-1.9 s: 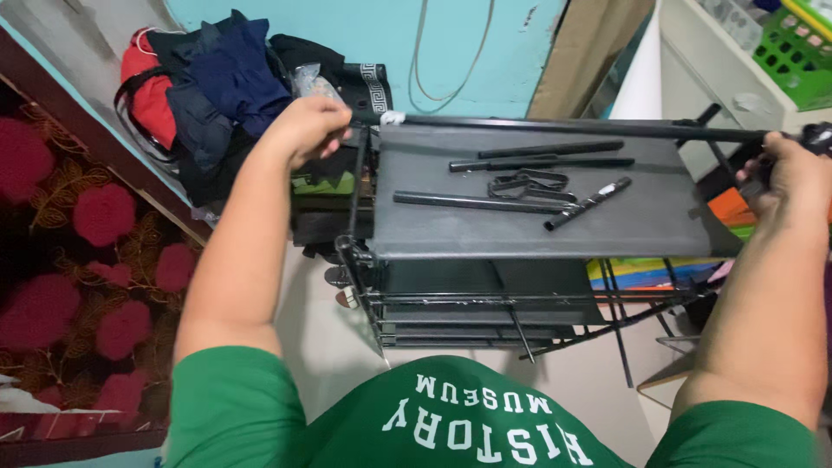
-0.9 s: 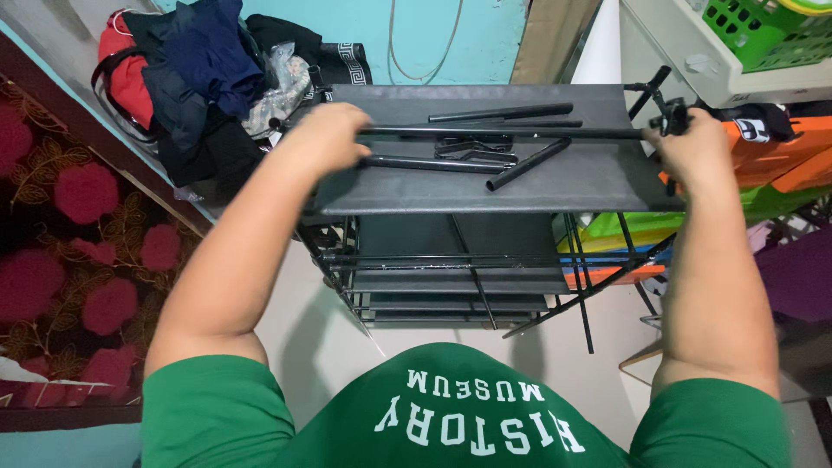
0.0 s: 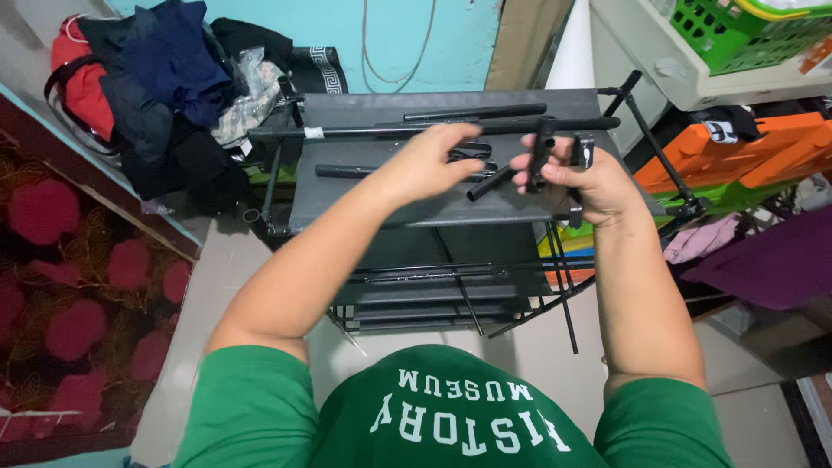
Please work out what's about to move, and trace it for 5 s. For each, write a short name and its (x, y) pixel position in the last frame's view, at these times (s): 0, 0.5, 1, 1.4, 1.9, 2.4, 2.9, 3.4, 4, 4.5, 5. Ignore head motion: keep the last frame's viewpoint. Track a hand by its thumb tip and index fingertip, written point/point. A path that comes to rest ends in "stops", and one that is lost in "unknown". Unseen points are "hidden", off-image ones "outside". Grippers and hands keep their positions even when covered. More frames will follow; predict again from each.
black plastic tube connector: (542, 153) (474, 170) (450, 261) (400, 296) (364, 343) (310, 345) (234, 305) (208, 265) (203, 202) (234, 187) (280, 163)
black plastic hook clip: (581, 175) (538, 199) (498, 281) (504, 346) (564, 405) (539, 393) (429, 334) (297, 274) (301, 246) (306, 227) (322, 227)
left hand: (480, 168)/(481, 132) (472, 157)/(470, 139) (460, 268)/(458, 250) (411, 302)/(407, 290) (375, 348)/(370, 333) (320, 350)/(316, 332) (241, 305)/(238, 291) (213, 271)/(216, 257) (198, 204)/(223, 204) (234, 180)/(251, 186) (286, 157)/(292, 171)
right hand: (545, 171)/(529, 143) (509, 180)/(491, 173) (469, 283)/(465, 269) (486, 328)/(483, 315) (543, 379)/(540, 364) (516, 372)/(511, 357) (406, 316)/(402, 306) (275, 277)/(281, 261) (291, 248)/(293, 226) (296, 227)/(307, 209) (309, 230)/(331, 209)

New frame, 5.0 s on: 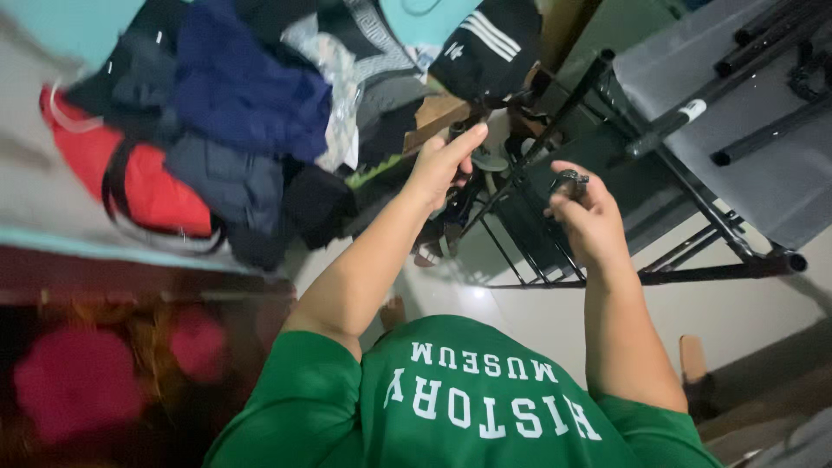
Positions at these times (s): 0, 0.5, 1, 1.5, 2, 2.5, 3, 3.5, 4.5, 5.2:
black plastic tube connector: (462, 140) (466, 126) (487, 142) (497, 139) (477, 148) (530, 169) (644, 152) (774, 182) (662, 183) (584, 219)
black plastic hook clip: (566, 189) (578, 183) (537, 165) (523, 151) (498, 155) (555, 189) (728, 212) outside (678, 183) (624, 200)
left hand: (478, 128)/(473, 143) (492, 118)/(485, 129) (496, 129)/(499, 142) (506, 139)/(508, 137) (484, 149)/(491, 132) (542, 178)/(547, 164) (662, 170)/(668, 153) (804, 205)/(794, 180) (689, 190)/(673, 176) (610, 209)/(589, 203)
right hand: (555, 199)/(558, 163) (565, 188)/(569, 165) (525, 173)/(525, 154) (520, 177)/(512, 149) (481, 168)/(479, 151) (548, 207)/(546, 171) (714, 241)/(729, 195) outside (688, 200)/(672, 175) (627, 208)/(620, 213)

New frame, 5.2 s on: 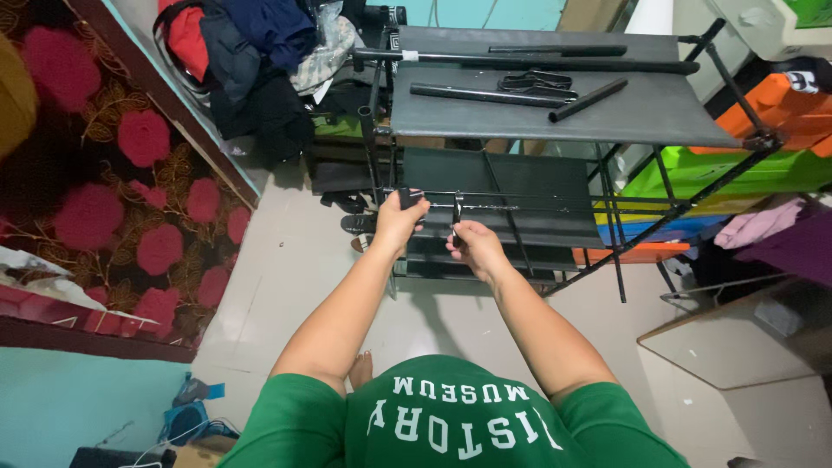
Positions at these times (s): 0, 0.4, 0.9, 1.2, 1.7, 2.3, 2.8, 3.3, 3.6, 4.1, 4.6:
black plastic tube connector: (408, 200) (396, 197) (401, 200) (419, 198) (435, 202) (426, 204) (428, 200) (430, 194) (434, 196) (430, 187) (435, 193)
black plastic hook clip: (456, 217) (432, 209) (429, 216) (429, 215) (434, 219) (454, 213) (440, 219) (439, 217) stops
left hand: (428, 203)/(421, 194) (410, 203)/(402, 184) (406, 208)/(400, 184) (417, 208)/(420, 188) (428, 211)/(440, 192) (420, 214)/(435, 190) (442, 208)/(444, 191) (429, 198)/(434, 180) (438, 204)/(438, 190) (430, 198)/(432, 183) (441, 205)/(436, 196)
right hand: (456, 223)/(451, 227) (429, 216)/(424, 218) (424, 218)/(421, 219) (425, 217)/(419, 217) (425, 218)/(422, 219) (465, 215)/(469, 208) (446, 220)/(447, 208) (441, 215)/(437, 207) (438, 209)/(435, 203) (438, 215)/(436, 209) (435, 213)/(433, 209)

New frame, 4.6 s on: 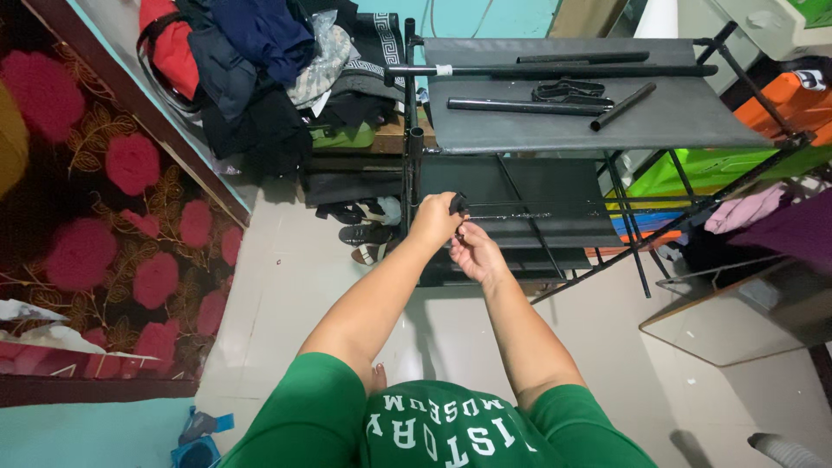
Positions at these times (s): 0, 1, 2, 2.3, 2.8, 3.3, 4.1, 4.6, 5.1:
black plastic tube connector: (458, 204) (451, 200) (460, 200) (462, 200) (457, 194) (460, 201) (446, 203) (449, 229) (538, 144)
left hand: (465, 215)/(459, 207) (453, 212)/(452, 191) (464, 212)/(459, 200) (459, 218)/(454, 203) (453, 211)/(449, 194) (463, 218)/(454, 200) (451, 213)/(445, 190) (453, 230)/(453, 215) (543, 151)/(540, 124)
right hand: (458, 224)/(456, 220) (462, 227)/(455, 220) (458, 220)/(457, 219) (461, 222)/(461, 223) (459, 223)/(459, 225) (457, 222)/(454, 219) (458, 223)/(450, 219) (482, 243)/(479, 237) (562, 142)/(555, 134)

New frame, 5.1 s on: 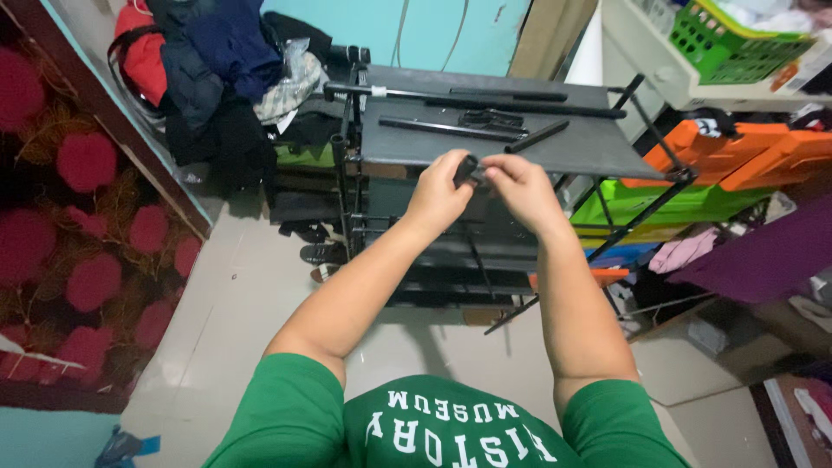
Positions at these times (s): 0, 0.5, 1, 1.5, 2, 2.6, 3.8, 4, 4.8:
black plastic tube connector: (465, 170) (476, 118) (479, 111) (492, 103) (449, 221) (445, 261) (466, 201) (467, 205) (463, 213)
black plastic hook clip: (493, 125) (498, 130) (502, 137) (503, 128) (486, 208) (469, 233) (463, 225) (464, 227) (460, 234)
left hand: (471, 178)/(467, 153) (469, 134)/(466, 115) (482, 121)/(479, 104) (493, 114)/(492, 90) (472, 214)/(484, 201) (466, 243)/(464, 241) (464, 219)/(462, 211) (464, 222)/(463, 210) (458, 223)/(464, 205)
right hand: (490, 171)/(486, 164) (515, 137)/(510, 130) (509, 142)/(511, 135) (508, 129)/(506, 106) (494, 216)/(486, 199) (467, 240)/(469, 232) (462, 232)/(458, 224) (465, 239)/(457, 231) (460, 231)/(459, 228)

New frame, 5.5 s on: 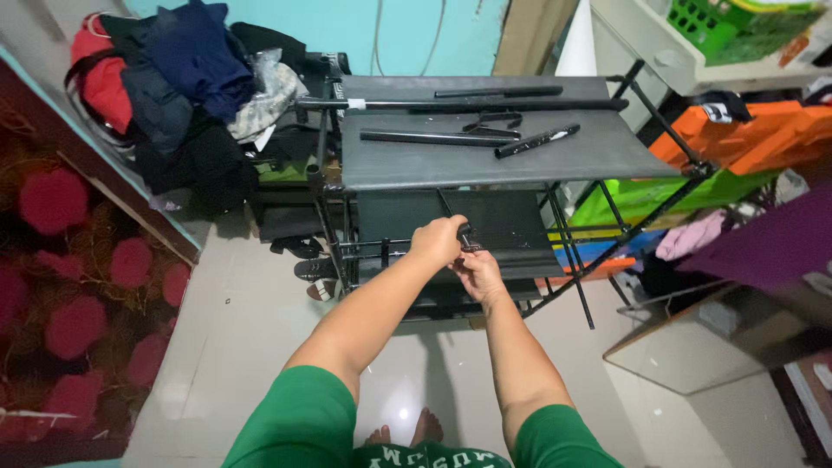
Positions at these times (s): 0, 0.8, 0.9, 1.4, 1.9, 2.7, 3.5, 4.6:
black plastic tube connector: (464, 234) (453, 242) (452, 245) (457, 236) (494, 216) (543, 130) (544, 153) (536, 142)
black plastic hook clip: (494, 125) (494, 125) (494, 125) (494, 125) (494, 125) (494, 125) (485, 99) (567, 131)
left hand: (455, 244)/(463, 223) (448, 248)/(453, 231) (445, 248)/(452, 231) (450, 246)/(460, 223) (520, 212)/(508, 210) (432, 121)/(437, 109) (449, 112)/(440, 109) (490, 143)/(493, 124)
right hand: (457, 252)/(455, 243) (486, 260)/(479, 256) (495, 259)/(490, 255) (524, 262)/(516, 256) (509, 249)/(497, 235) (549, 141)/(555, 134) (564, 153)/(572, 145) (530, 149)/(536, 131)

